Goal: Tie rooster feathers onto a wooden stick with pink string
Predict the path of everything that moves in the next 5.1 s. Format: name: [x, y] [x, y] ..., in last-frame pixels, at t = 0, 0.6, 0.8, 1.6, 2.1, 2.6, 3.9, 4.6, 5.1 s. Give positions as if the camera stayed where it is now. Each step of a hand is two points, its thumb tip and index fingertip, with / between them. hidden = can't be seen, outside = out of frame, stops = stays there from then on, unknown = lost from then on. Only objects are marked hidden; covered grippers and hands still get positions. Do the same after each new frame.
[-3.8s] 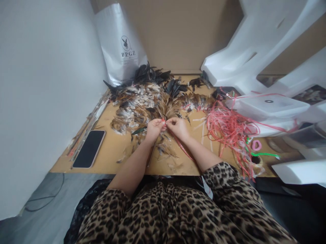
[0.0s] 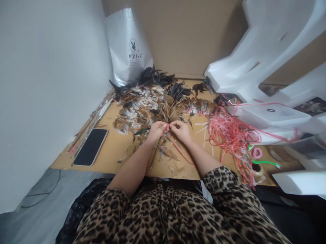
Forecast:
left hand: [169, 124]/[168, 126] [171, 125]/[169, 126] [171, 125]/[169, 126] [172, 129]/[170, 127] stops

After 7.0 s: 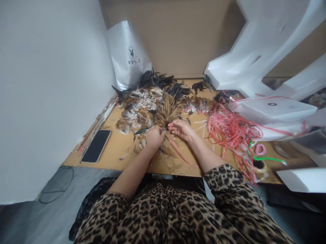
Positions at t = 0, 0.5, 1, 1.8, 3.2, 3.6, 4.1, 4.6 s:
feather duster on wooden stick: [169, 108] [166, 100] [167, 93] [178, 96] [182, 95] [182, 100] [188, 104] [190, 107]
pink string: [176, 147] [179, 147] [179, 149] [182, 149] [183, 149] [181, 150] [183, 151] [198, 147]
left hand: [164, 132]/[161, 131] [165, 123]/[161, 125] [167, 121]/[161, 122] [173, 123]/[170, 127] [169, 125]/[168, 129] [165, 123]/[166, 127] [165, 127]/[166, 128] [163, 131]/[164, 130]
right hand: [173, 123]/[173, 123] [179, 119]/[179, 119] [172, 121]/[178, 125] [172, 121]/[177, 126] [171, 124]/[177, 129] [167, 128]/[168, 129] [169, 126]/[169, 129] [173, 122]/[172, 124]

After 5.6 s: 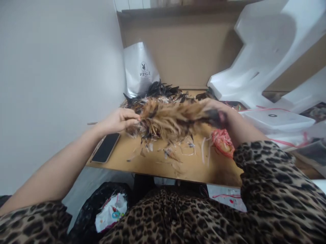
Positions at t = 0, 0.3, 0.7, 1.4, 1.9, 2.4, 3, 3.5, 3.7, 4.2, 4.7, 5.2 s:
feather duster on wooden stick: [172, 118] [150, 66] [184, 82] [185, 98] [190, 101] [187, 91] [179, 96] [178, 95] [178, 94] [182, 92] [184, 93] [185, 94]
pink string: [185, 123] [181, 118] [204, 133] [207, 140] [204, 140] [208, 139] [181, 124] [202, 136] stops
small brown feather tuft: hidden hidden hidden hidden hidden hidden hidden [205, 111] [206, 110] [176, 117] [175, 118] [173, 119]
left hand: [136, 114]/[137, 113] [136, 112]/[135, 113] [169, 119]/[167, 120] [169, 123]/[170, 121] [171, 125]/[172, 120] [179, 123]/[179, 125] [172, 121]/[171, 120] [172, 122]/[171, 122] [171, 122]/[171, 121] [172, 122]/[172, 121] [175, 123]/[175, 122] [175, 124]/[175, 122]

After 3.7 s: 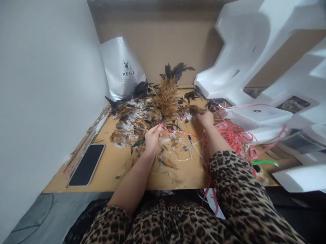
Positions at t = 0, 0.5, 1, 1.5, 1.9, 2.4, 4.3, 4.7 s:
feather duster on wooden stick: [168, 96] [173, 94] [174, 95] [176, 96] [170, 95] [179, 97] [214, 112] [176, 90]
pink string: [181, 133] [181, 133] [181, 133] [181, 133] [171, 137] [196, 145] hidden [200, 125]
small brown feather tuft: [197, 110] [168, 121] [167, 122] [165, 123] [161, 122] [166, 123] hidden hidden
left hand: [163, 127]/[163, 126] [164, 128]/[164, 126] [168, 129]/[167, 127] [168, 129]/[167, 127] [162, 127]/[161, 124] [166, 129]/[164, 125] [166, 137]/[166, 133] [161, 128]/[158, 127]
right hand: [196, 115]/[197, 116] [170, 125]/[174, 127] [167, 127]/[171, 129] [166, 127]/[169, 130] [167, 131]/[167, 134] [164, 131]/[163, 131] unknown

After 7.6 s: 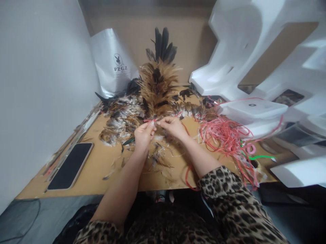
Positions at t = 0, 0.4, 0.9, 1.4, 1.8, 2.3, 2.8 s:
feather duster on wooden stick: [158, 82] [156, 86] [152, 88] [154, 87] [157, 86] [161, 84] [156, 80]
brown feather tuft with white base: hidden [193, 109] [191, 107] [175, 108] [157, 118] [156, 119] [153, 118]
right hand: [157, 122]/[159, 126] [189, 114]/[188, 115] [190, 113]/[191, 113] [172, 115]/[178, 118] [158, 122]/[160, 122] [157, 122]/[161, 123] [157, 122]/[158, 120]

